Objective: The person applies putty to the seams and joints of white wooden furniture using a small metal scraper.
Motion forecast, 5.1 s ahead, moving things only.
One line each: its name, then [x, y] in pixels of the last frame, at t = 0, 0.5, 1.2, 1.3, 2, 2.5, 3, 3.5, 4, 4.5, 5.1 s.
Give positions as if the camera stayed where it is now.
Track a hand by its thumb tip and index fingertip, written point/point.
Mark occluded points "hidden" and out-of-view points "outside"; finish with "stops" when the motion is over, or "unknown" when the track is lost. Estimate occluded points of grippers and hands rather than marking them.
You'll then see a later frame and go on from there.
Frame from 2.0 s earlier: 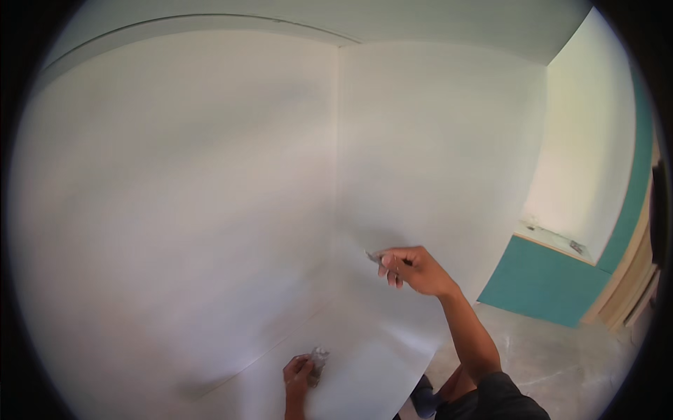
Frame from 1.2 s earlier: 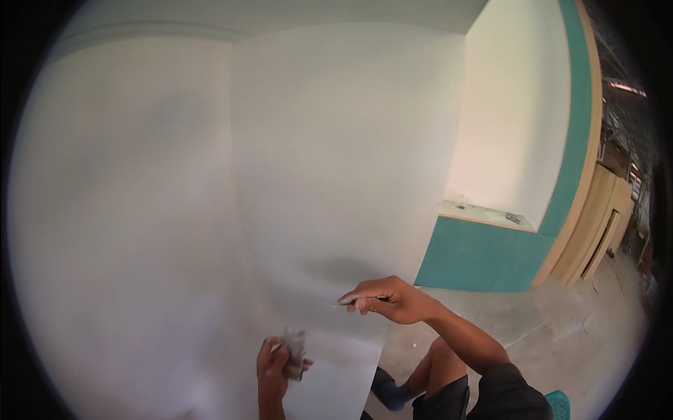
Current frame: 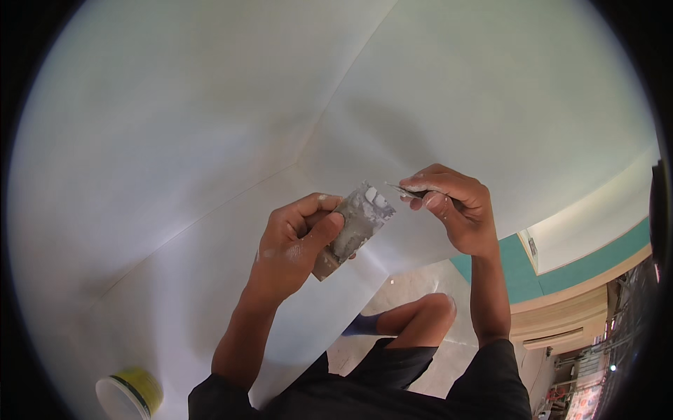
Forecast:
narrow metal scraper: [419, 194] [401, 190] [395, 183] [393, 183] [397, 195] [423, 185] [451, 139] [311, 212] [279, 231] [281, 233] [295, 223]
wide metal scraper: [352, 230] [346, 217] [339, 197] [343, 196] [349, 204] [309, 177] [268, 235] [262, 217] [261, 214] [259, 209] [259, 207]
left hand: [342, 212]/[353, 209] [331, 203]/[342, 196] [330, 196]/[330, 187] [332, 197]/[332, 188] [336, 204]/[338, 196] [290, 168]/[290, 160] [261, 229]/[265, 224] [251, 206]/[260, 205] [250, 204]/[259, 207] [249, 202]/[258, 201] [250, 199]/[258, 202]
right hand: [422, 199]/[407, 186] [399, 197]/[384, 183] [395, 193]/[387, 164] [390, 194]/[384, 167] [393, 200]/[381, 174] [423, 189]/[419, 172] [468, 122]/[426, 134] [309, 199]/[316, 221] [276, 228]/[274, 235] [277, 225]/[273, 228] [299, 211]/[287, 216]

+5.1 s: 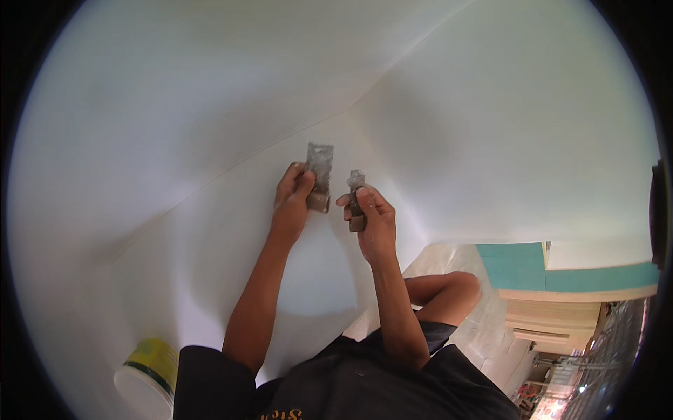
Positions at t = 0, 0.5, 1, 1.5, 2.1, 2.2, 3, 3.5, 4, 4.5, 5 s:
narrow metal scraper: [356, 199] [505, 79] hidden hidden hidden hidden hidden hidden hidden hidden hidden
left hand: [310, 169]/[317, 171] [304, 176]/[309, 179] [309, 175]/[311, 175] [308, 178]/[308, 177] [309, 182]/[310, 180] [310, 181]/[310, 180] [311, 182]/[314, 181] [311, 186]/[314, 183] [309, 184]/[313, 180] [313, 186]/[316, 184] [314, 186]/[316, 183]
right hand: [362, 188]/[349, 191] [526, 71]/[504, 70] unknown

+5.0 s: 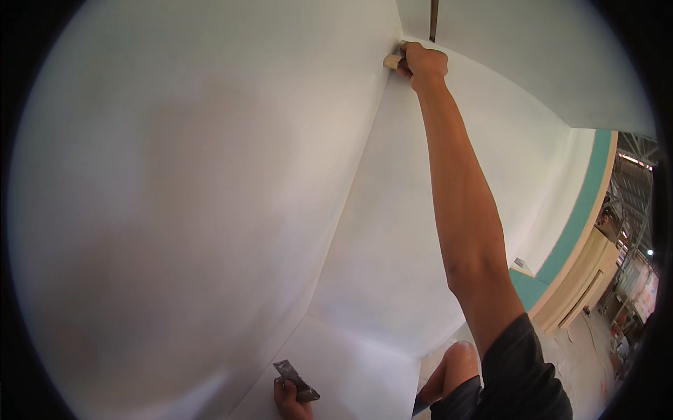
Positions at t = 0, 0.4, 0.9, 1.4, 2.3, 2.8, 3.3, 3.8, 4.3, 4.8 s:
narrow metal scraper: [396, 57] [390, 83] [363, 177] [352, 342] [341, 352] [318, 360] [345, 345] [383, 247] [380, 79] [370, 75]
wide metal scraper: [296, 381] [296, 383] [297, 380] [305, 377] stops
left hand: [289, 380]/[289, 378] [290, 382]/[291, 382] [288, 379]/[288, 377] [299, 374]/[301, 374] [302, 376]/[302, 376] [304, 376]/[303, 375] [300, 374]/[300, 372] [302, 376]/[301, 376] stops
right hand: [404, 44]/[404, 53] [397, 73]/[398, 82] [366, 159]/[368, 181] [357, 342]/[351, 338] [344, 352]/[340, 345] [321, 363]/[317, 359] [347, 342]/[343, 344] [387, 224]/[378, 236] [383, 63]/[383, 80] [377, 66]/[382, 81]

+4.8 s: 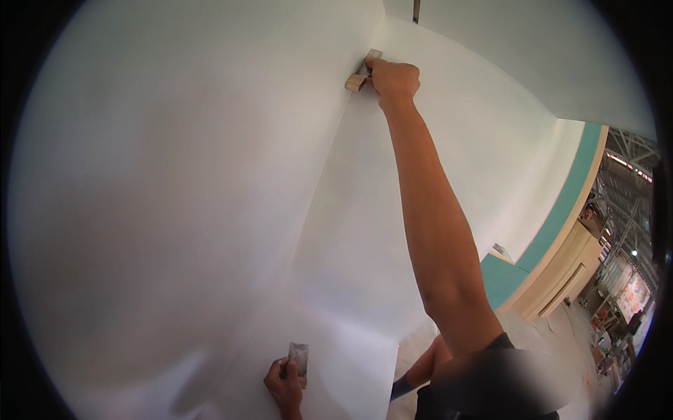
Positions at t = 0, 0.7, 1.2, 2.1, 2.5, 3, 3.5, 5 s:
narrow metal scraper: [364, 70] [381, 53] [346, 124] [396, 186] [362, 288] [320, 344] [335, 336] [364, 248]
right hand: [371, 62]/[375, 76] [387, 42]/[388, 50] [355, 109]/[355, 124] [397, 179]/[383, 183] [367, 268]/[353, 275] [320, 345]/[314, 344] [331, 341]/[326, 339] [369, 224]/[356, 236]

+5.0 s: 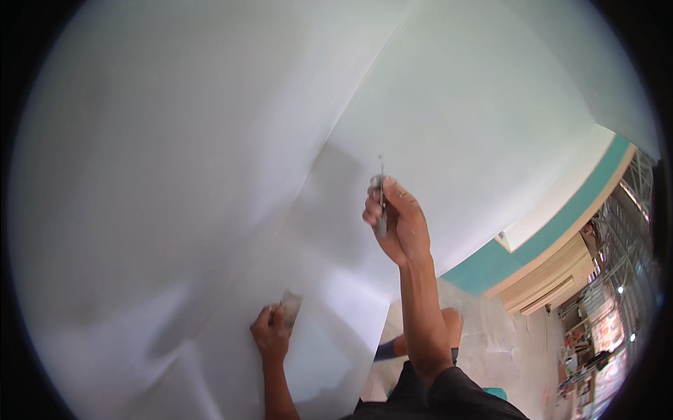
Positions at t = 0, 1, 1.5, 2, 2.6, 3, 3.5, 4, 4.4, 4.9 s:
narrow metal scraper: [382, 199] [387, 72] [390, 70] [397, 44] [345, 128] [383, 107] [372, 86] [427, 35] [379, 78] [341, 155]
right hand: [392, 175]/[375, 185] [400, 54]/[399, 72] [399, 52]/[396, 64] [410, 30]/[406, 42] [361, 108]/[354, 131] [393, 86]/[383, 104] [388, 71]/[381, 95] [432, 18]/[433, 36] [391, 63]/[389, 77] [353, 133]/[348, 158]

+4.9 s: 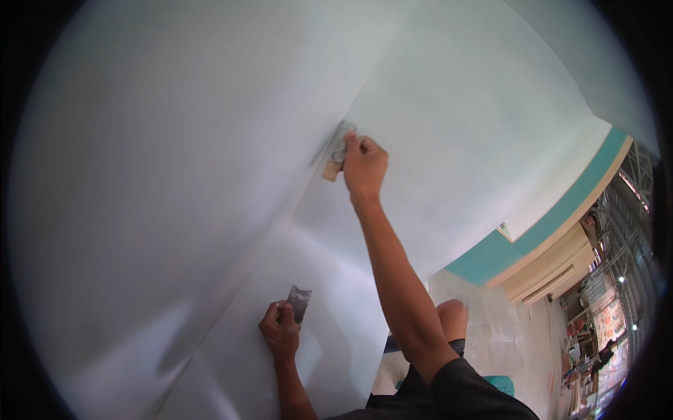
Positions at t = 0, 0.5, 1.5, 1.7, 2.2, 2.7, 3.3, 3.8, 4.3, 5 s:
narrow metal scraper: [340, 152] [338, 268] [340, 285] [350, 275] [328, 291] [325, 295] [313, 292] [337, 263] [341, 135] [330, 140]
right hand: [350, 131]/[347, 155] [344, 263]/[341, 257] [341, 288]/[334, 284] [360, 264]/[341, 267] [326, 293]/[315, 284] [327, 295]/[320, 288] [318, 296]/[311, 290] [338, 266]/[335, 270] [351, 117]/[343, 128] [339, 123]/[334, 144]

